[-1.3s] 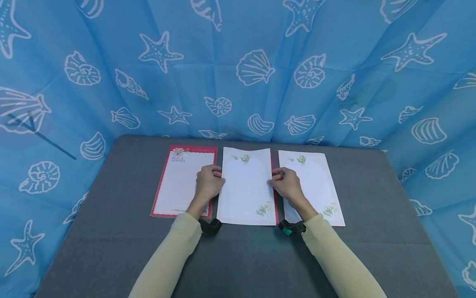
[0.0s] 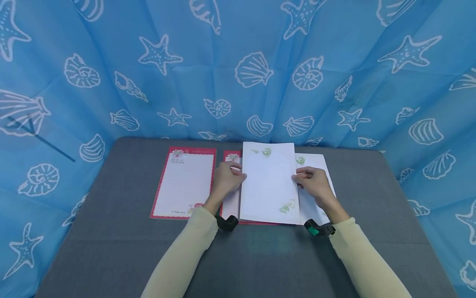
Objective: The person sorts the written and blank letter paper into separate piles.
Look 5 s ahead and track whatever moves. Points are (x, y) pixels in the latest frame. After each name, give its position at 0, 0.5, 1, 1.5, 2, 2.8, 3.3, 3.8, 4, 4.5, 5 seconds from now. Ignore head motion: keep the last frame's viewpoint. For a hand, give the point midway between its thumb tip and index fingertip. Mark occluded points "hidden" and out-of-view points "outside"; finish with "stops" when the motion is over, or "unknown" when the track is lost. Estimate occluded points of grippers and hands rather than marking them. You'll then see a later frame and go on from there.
white letter paper with green floral corners: (269, 181) (290, 182) (305, 184) (307, 187) stops
left hand: (249, 171) (268, 170) (281, 174) (285, 178) (285, 183) (282, 178) (265, 175) (251, 175) (247, 175) (235, 174) (231, 175)
right hand: (300, 174) (319, 174) (333, 175) (336, 177) (337, 181) (328, 179) (305, 178) (276, 179) (269, 180) (271, 179) (276, 180)

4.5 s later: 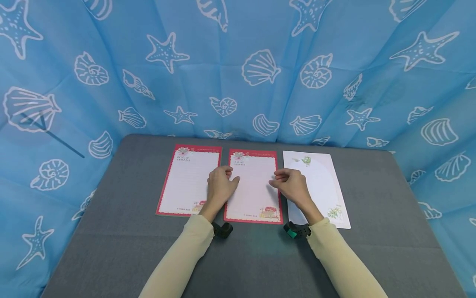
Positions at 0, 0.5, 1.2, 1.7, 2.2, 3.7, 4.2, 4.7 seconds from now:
red-bordered letter paper: (253, 185) (253, 185) (255, 185) (255, 183) (254, 178) (196, 176) (193, 178) (193, 180)
left hand: (241, 173) (236, 174) (236, 173) (236, 174) (234, 172) (178, 170) (174, 172) (174, 174)
right hand: (277, 179) (282, 180) (282, 178) (284, 178) (284, 175) (226, 172) (222, 174) (223, 175)

